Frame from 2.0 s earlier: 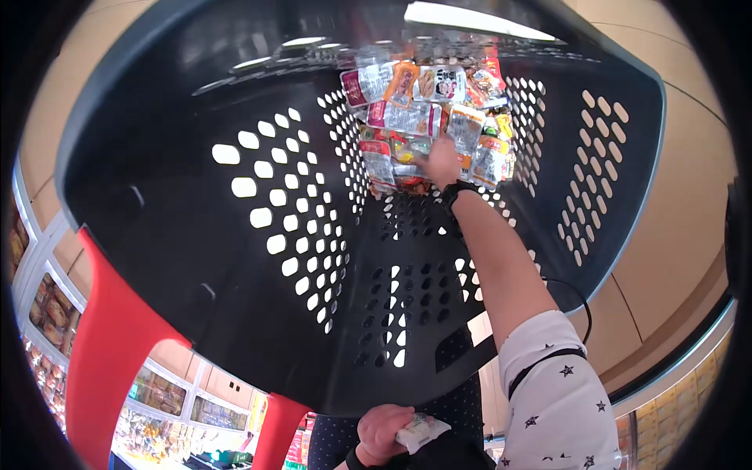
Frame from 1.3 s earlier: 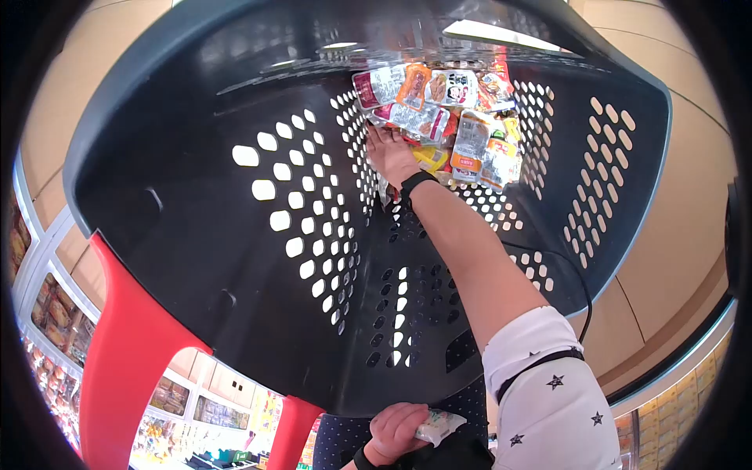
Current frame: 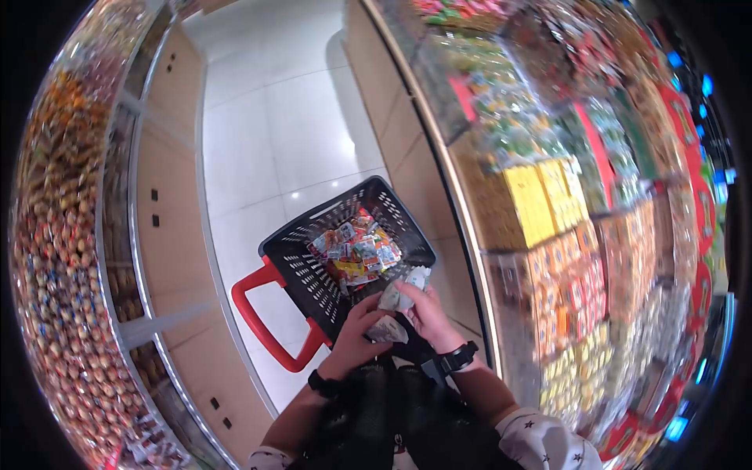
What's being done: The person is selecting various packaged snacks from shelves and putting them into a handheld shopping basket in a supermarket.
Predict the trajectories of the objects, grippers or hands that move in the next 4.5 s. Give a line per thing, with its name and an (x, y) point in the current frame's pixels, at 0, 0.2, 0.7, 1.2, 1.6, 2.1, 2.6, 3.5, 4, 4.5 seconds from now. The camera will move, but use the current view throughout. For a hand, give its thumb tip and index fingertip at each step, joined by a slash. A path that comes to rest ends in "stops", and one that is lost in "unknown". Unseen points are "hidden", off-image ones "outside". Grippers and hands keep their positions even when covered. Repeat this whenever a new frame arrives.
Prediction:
white snack packet with green print: (387, 330) (376, 319) (394, 275) (421, 257) (507, 308) (536, 348) (553, 301) (541, 348) (537, 324) (536, 322)
white snack packet with green print: (395, 297) (403, 293) (456, 282) (460, 284) (525, 334) (554, 365) (597, 345) (562, 348) (557, 338) (571, 339)
white snack packet with green print: (416, 280) (436, 288) (473, 292) (502, 281) (541, 332) (564, 349) (584, 363) (551, 365) (546, 350) (560, 352)
left hand: (388, 346)/(392, 315) (379, 339)/(389, 308) (395, 308)/(412, 277) (425, 287)/(432, 263) (498, 332)/(510, 318) (527, 361)/(539, 350) (548, 322)/(553, 307) (532, 363)/(542, 355) (527, 345)/(532, 333) (526, 342)/(538, 328)
right hand: (401, 286)/(399, 275) (421, 290)/(421, 282) (446, 301)/(448, 279) (495, 286)/(508, 263) (532, 336)/(537, 335) (541, 373)/(543, 354) (583, 353)/(580, 355) (548, 360)/(547, 352) (542, 348)/(548, 338) (558, 348)/(560, 341)

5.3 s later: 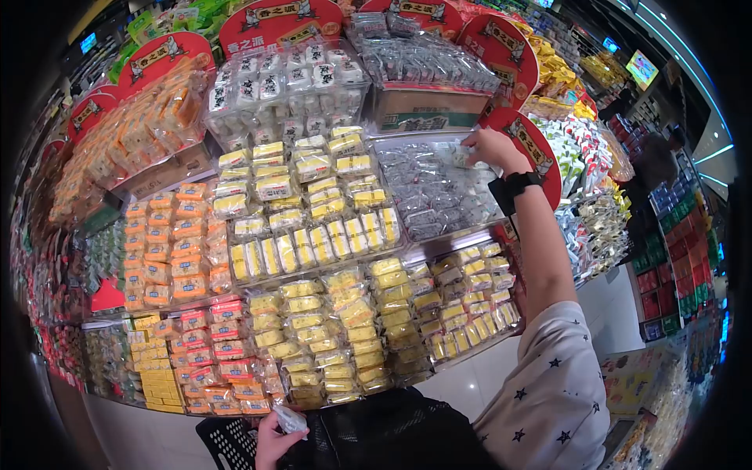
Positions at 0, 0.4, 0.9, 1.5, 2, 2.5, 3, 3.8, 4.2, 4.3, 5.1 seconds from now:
white snack packet with green print: (290, 421) (291, 419) (290, 423) (287, 426) (286, 428) (291, 425) (288, 424) (293, 425) (337, 407) (341, 410) (361, 419)
white snack packet with green print: hidden hidden (480, 146) (477, 154) (486, 156) (466, 161) (473, 158) (483, 161) (478, 209) stops
left hand: (305, 431)/(297, 410) (307, 431)/(296, 411) (303, 431)/(298, 420) (301, 435)/(295, 424) (303, 437)/(292, 417) (307, 435)/(296, 414) (306, 433)/(294, 414) (314, 430)/(290, 407) (353, 426)/(321, 389) (355, 428)/(325, 393) (345, 434)/(348, 429)
right hand: (472, 166)/(466, 147) (462, 146)/(456, 133) (482, 152)/(479, 139) (476, 168)/(474, 145) (495, 174)/(493, 146) (470, 170)/(469, 155) (476, 167)/(481, 146) (489, 167)/(500, 148) (354, 427)/(332, 395) (341, 437)/(319, 402) (364, 438)/(331, 401)

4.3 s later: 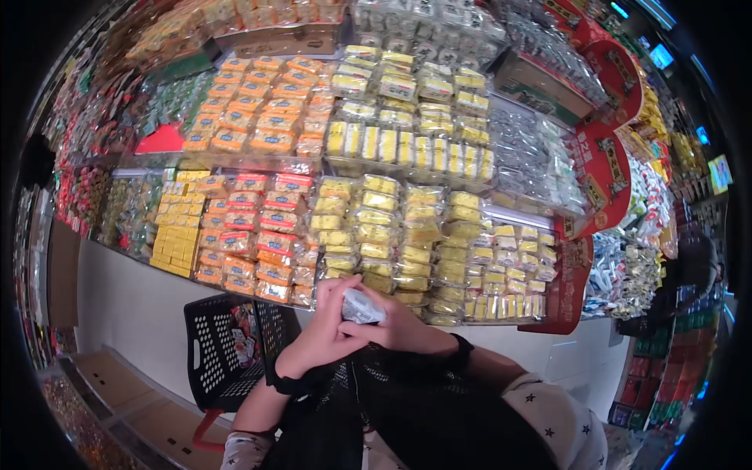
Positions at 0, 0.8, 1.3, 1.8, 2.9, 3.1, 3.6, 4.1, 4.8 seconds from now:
black shopping basket with red handle: (239, 350) (239, 350) (239, 350) (239, 350) (247, 374) (250, 379) (251, 393) (236, 372) (236, 372)
white snack packet with green print: (361, 308) (377, 324) (365, 349) (545, 169) hidden hidden hidden hidden hidden
left hand: (364, 335)/(355, 283) (352, 338)/(360, 330) (342, 337)/(337, 320) (220, 325)/(219, 315) (263, 453)/(245, 456) (268, 452)/(252, 453) (275, 458)/(260, 460) (377, 412)/(373, 401) (374, 379)/(365, 371)
right hand: (350, 336)/(342, 293) (373, 344)/(354, 296) (373, 345)/(351, 319) (547, 190)/(549, 163) (571, 165)/(583, 153) (507, 173)/(517, 158) (304, 339)/(308, 326) (298, 339)/(299, 334) (316, 349)/(310, 338)

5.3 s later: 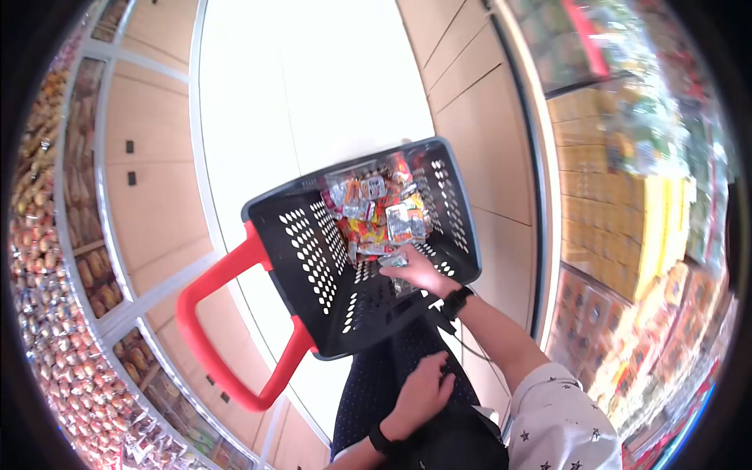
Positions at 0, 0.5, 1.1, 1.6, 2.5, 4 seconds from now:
green cake in clear wrapper: (396, 263) (448, 326) (478, 340) (507, 358) (558, 386) (677, 158)
left hand: (451, 373)/(443, 352) (442, 339)/(438, 318) (456, 326)/(469, 310) (488, 349)/(487, 343) unknown
right hand: (386, 269)/(391, 251) (501, 307)/(473, 289) (504, 350)/(505, 338) (499, 387)/(541, 358) (537, 394)/(575, 374) (677, 141)/(685, 151)

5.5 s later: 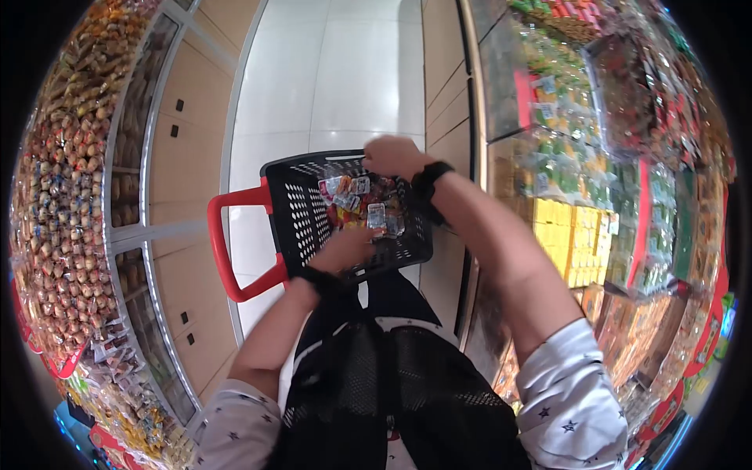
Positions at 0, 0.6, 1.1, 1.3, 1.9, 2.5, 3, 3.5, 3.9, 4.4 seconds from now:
silver and orange snack pouch: (376, 217) (376, 217) (370, 244) (361, 246) (364, 251) (364, 251) (364, 251) (364, 251) (364, 251) hidden
left hand: (367, 248)/(364, 240) (413, 308)/(408, 290) (408, 313)/(403, 297) (407, 312)/(402, 297) (405, 313)/(403, 299) (406, 312)/(403, 298) (409, 314)/(405, 300) stops
right hand: (371, 162)/(377, 159) (397, 223)/(398, 220) (357, 258)/(360, 257) (365, 238)/(369, 240) (396, 231)/(404, 225) (399, 220)/(403, 216) (387, 233)/(393, 235) (385, 232)/(394, 222) (388, 222)/(394, 220) (353, 233)/(356, 229)

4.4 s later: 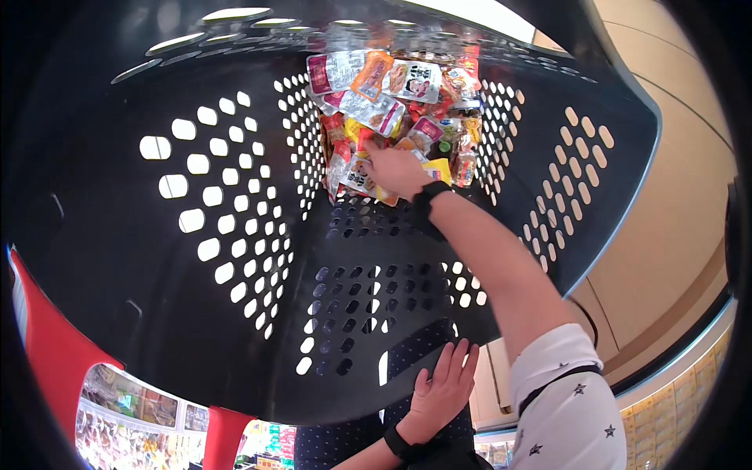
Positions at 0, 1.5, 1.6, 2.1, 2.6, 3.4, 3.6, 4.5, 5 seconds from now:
yellow snack packet: (436, 172) (361, 277) (382, 263) (398, 348) (339, 286) (340, 279) (351, 269) (354, 360) (356, 281)
yellow snack packet: hidden (489, 230) (431, 263) (397, 356) (349, 328) (349, 319) (363, 316) outside outside
yellow snack packets: hidden (394, 122) (394, 122) (394, 122) (394, 122) (417, 130) (438, 145) outside outside
left hand: (466, 373)/(468, 349) (370, 319)/(333, 284) (374, 320)/(361, 288) (373, 329)/(382, 311) (333, 334)/(335, 310) (337, 328)/(342, 305) (355, 326)/(357, 307) outside/(406, 458) outside/(437, 466)
right hand: (372, 161)/(376, 151) (415, 307)/(409, 299) (389, 365)/(392, 356) (355, 311)/(358, 292) (350, 143)/(352, 125) (420, 137)/(427, 116) (451, 128)/(444, 128) outside outside

